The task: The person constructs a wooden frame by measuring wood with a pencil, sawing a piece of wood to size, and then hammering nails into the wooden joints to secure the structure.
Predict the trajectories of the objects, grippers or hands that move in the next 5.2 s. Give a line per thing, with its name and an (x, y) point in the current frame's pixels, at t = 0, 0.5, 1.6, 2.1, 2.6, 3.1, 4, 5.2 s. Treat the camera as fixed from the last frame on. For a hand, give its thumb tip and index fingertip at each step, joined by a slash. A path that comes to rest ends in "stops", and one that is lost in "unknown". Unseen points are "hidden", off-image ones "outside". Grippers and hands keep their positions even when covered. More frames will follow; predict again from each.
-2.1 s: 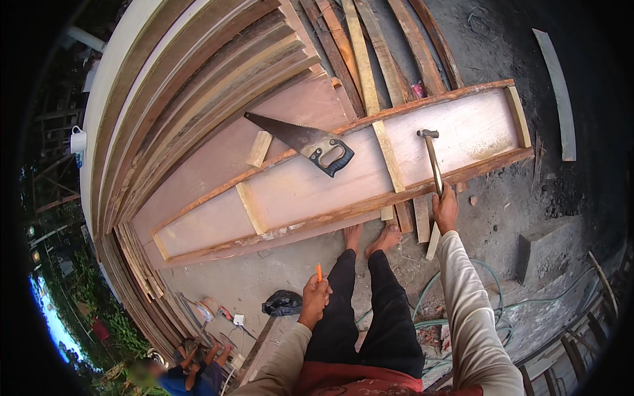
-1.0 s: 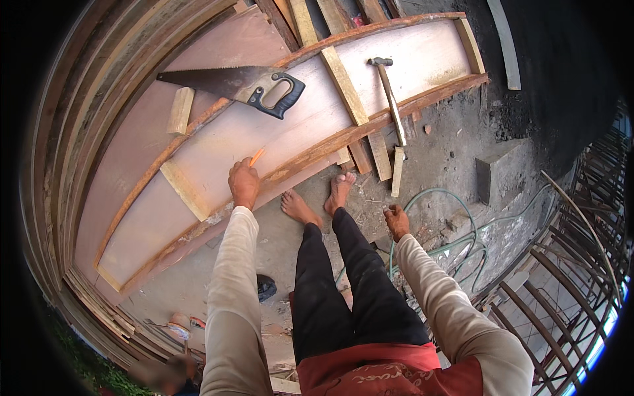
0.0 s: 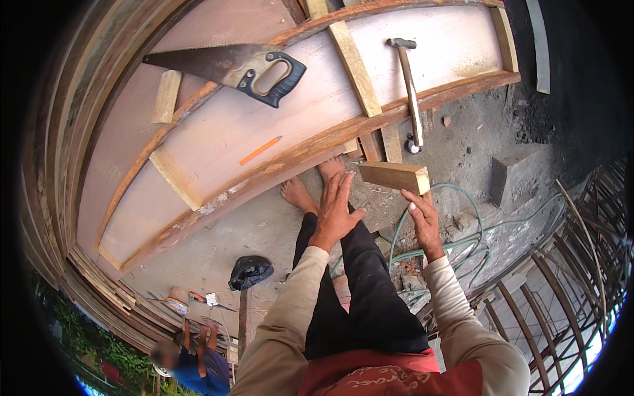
longer pale wood block: (394, 177) (243, 204) (132, 224) (133, 223) (144, 234) (238, 239) (301, 212) (374, 212)
short pale wood block: (166, 96) (166, 96) (166, 96) (166, 96) (166, 96) (166, 96) (266, 199) (333, 169)
left hand: (361, 208)/(350, 172) (273, 211)/(234, 192) (139, 221)/(130, 220) (138, 221)/(132, 220) (154, 237)/(151, 229) (223, 233)/(227, 224) (265, 215)/(247, 194) (284, 254)/(281, 241)
right hand: (411, 206)/(403, 194) (270, 227)/(266, 206) (317, 261)/(322, 252) (316, 265)/(321, 257) (257, 266)/(266, 251) (248, 264)/(261, 256) (301, 240)/(307, 224) (371, 227)/(370, 220)

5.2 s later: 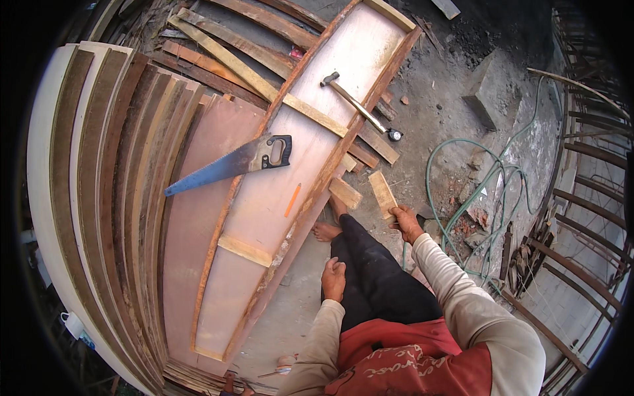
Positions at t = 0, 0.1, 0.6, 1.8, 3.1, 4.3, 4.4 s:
longer pale wood block: (384, 198) (390, 194) (396, 171) (396, 171) hidden hidden hidden
left hand: (343, 264)/(337, 258) (344, 279)/(334, 270) (352, 286)/(343, 279) (255, 131)/(241, 129) (256, 121)/(214, 134) unknown
right hand: (389, 209)/(388, 207) (394, 203)/(395, 200) (376, 252)/(375, 244) (380, 170)/(375, 171) (277, 82)/(285, 64) (252, 88)/(253, 75) (252, 86)/(253, 74)

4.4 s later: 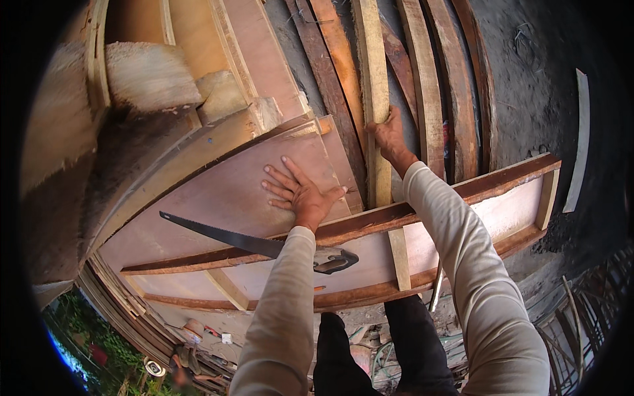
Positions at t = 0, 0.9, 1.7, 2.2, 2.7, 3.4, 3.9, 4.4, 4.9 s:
long yellowish plank with bark edge: (374, 82) (372, 78) (375, 65) (385, 37) (411, 11) (413, 32) (372, 30) (454, 142) (445, 368)
right hand: (367, 125)/(379, 109) (376, 143)/(396, 118) (385, 127)/(372, 123) (377, 138)/(380, 123) (399, 20)/(396, 20) (409, 27)/(406, 36) (380, 11)/(364, 18) outside/(433, 11) (457, 245)/(433, 244)

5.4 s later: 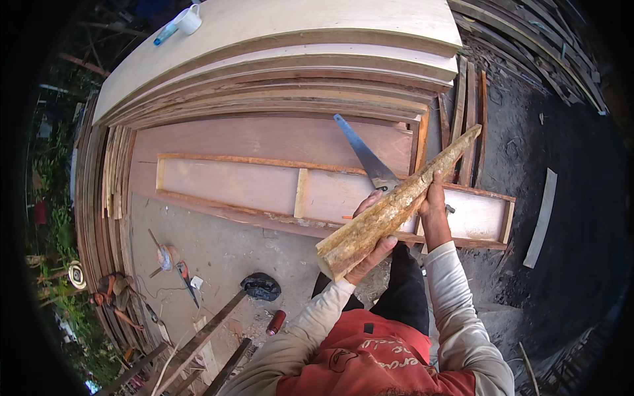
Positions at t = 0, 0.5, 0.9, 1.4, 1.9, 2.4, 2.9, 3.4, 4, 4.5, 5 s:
orange pencil: (348, 218) (348, 218) (348, 218) (348, 218) (348, 218) (348, 218) (348, 220) (349, 223) hidden hidden (201, 224)
long yellowish plank with bark edge: (401, 201) (411, 196) (397, 220) (253, 253) (179, 275) (170, 255) (201, 222) (274, 181) (201, 213) (191, 221) (198, 244)
left hand: (397, 241)/(374, 195) (410, 234)/(380, 198) (380, 270)/(361, 226) (308, 277)/(284, 244) (138, 277)/(134, 254) (223, 270)/(214, 262) (246, 258)/(252, 253) (256, 241)/(266, 237) (195, 219)/(203, 219) (181, 244)/(183, 244) (194, 276)/(195, 278)
right hand: (436, 169)/(417, 167) (442, 190)/(456, 173) (432, 188)/(431, 165) (251, 267)/(243, 244) (207, 275)/(204, 245) (359, 247)/(362, 243) (356, 220)/(352, 217) (355, 226)/(357, 224) (354, 275)/(362, 271) (292, 268)/(302, 268) (203, 205)/(211, 209)

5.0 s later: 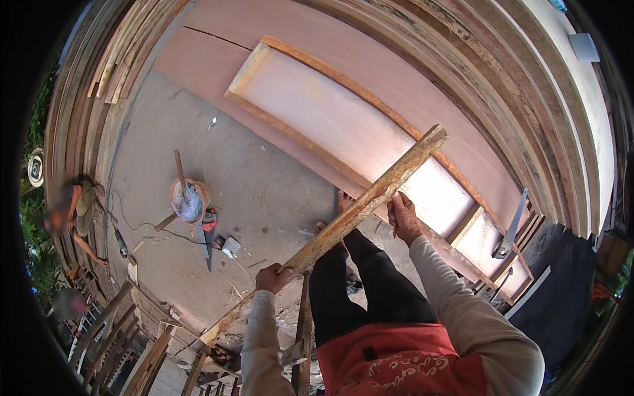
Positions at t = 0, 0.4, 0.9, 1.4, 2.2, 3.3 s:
orange pencil: (395, 230) (370, 169) (370, 165) (372, 162) (380, 179) (379, 164)
long yellowish plank with bark edge: (332, 233) (324, 212) (333, 205) (336, 200) (332, 220) (337, 212)
left hand: (291, 271)/(281, 268) (285, 266)/(279, 269) (294, 261)/(287, 261) (298, 252)/(290, 253) stops
right hand: (394, 192)/(386, 196) (360, 167)/(361, 170) (359, 165)/(363, 166) (362, 161)/(365, 162) (382, 185)/(380, 184) (374, 170)/(371, 170)

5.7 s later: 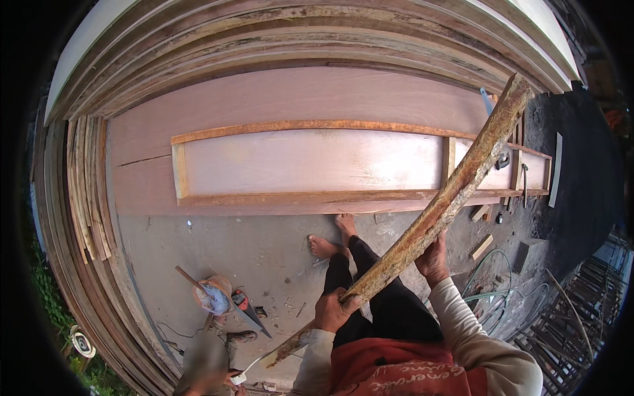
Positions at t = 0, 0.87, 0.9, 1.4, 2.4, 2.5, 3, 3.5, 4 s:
orange pencil: hidden hidden hidden (426, 164) (472, 164) (471, 162) (482, 167) stops
hand saw: (491, 121) (491, 121) (491, 121) (491, 121) (491, 121) (491, 121) (489, 131) (506, 158) (476, 156)
long yellowish plank with bark edge: (416, 241) (421, 208) (418, 206) (394, 163) (410, 143) (410, 139) (398, 133) (402, 128) (397, 134)
left hand: (361, 299)/(346, 296) (439, 219)/(418, 202) (435, 221)/(417, 198) (371, 177)/(365, 167) (416, 152)/(407, 137) (415, 150)/(406, 135) (415, 136)/(403, 120) (424, 127)/(412, 113) (425, 111)/(412, 115)
right hand: (445, 224)/(421, 220) (483, 177)/(469, 177) (480, 176)/(466, 177) (421, 160)/(416, 168) (470, 170)/(470, 166) (470, 171)/(472, 164) (493, 170)/(494, 162) (517, 203)/(513, 201) (491, 197)/(492, 191)

